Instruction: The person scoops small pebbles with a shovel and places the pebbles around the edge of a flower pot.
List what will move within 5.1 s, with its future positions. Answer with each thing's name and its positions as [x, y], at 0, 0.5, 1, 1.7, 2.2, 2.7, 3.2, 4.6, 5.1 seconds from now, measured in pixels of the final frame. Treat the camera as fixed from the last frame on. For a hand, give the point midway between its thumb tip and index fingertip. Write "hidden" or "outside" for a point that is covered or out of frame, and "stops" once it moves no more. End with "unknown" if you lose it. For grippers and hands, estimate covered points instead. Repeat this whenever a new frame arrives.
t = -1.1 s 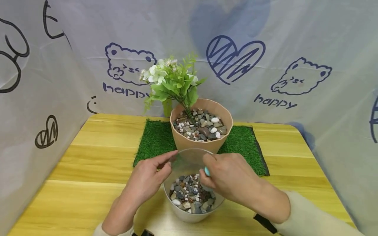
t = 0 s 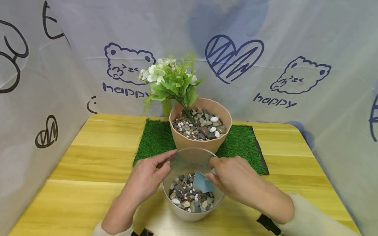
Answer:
light blue garden shovel: [204, 182] [203, 181] [205, 185] [201, 188] [199, 188] [207, 181] [221, 156] [226, 113] [223, 146]
scoop of small pebbles: hidden hidden hidden hidden hidden [185, 193] [193, 162] [202, 121] hidden
right hand: [208, 171] [204, 170] [206, 169] [206, 168] [213, 165] [227, 160] [243, 140] [243, 107] [244, 134]

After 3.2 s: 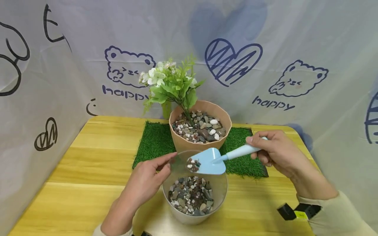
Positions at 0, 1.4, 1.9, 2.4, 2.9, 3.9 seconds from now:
light blue garden shovel: [221, 159] [226, 116] [222, 149] [222, 170] [226, 175] hidden
scoop of small pebbles: [193, 165] [202, 123] hidden hidden hidden hidden
right hand: [243, 143] [243, 109] [244, 136] [240, 164] [248, 178] unknown

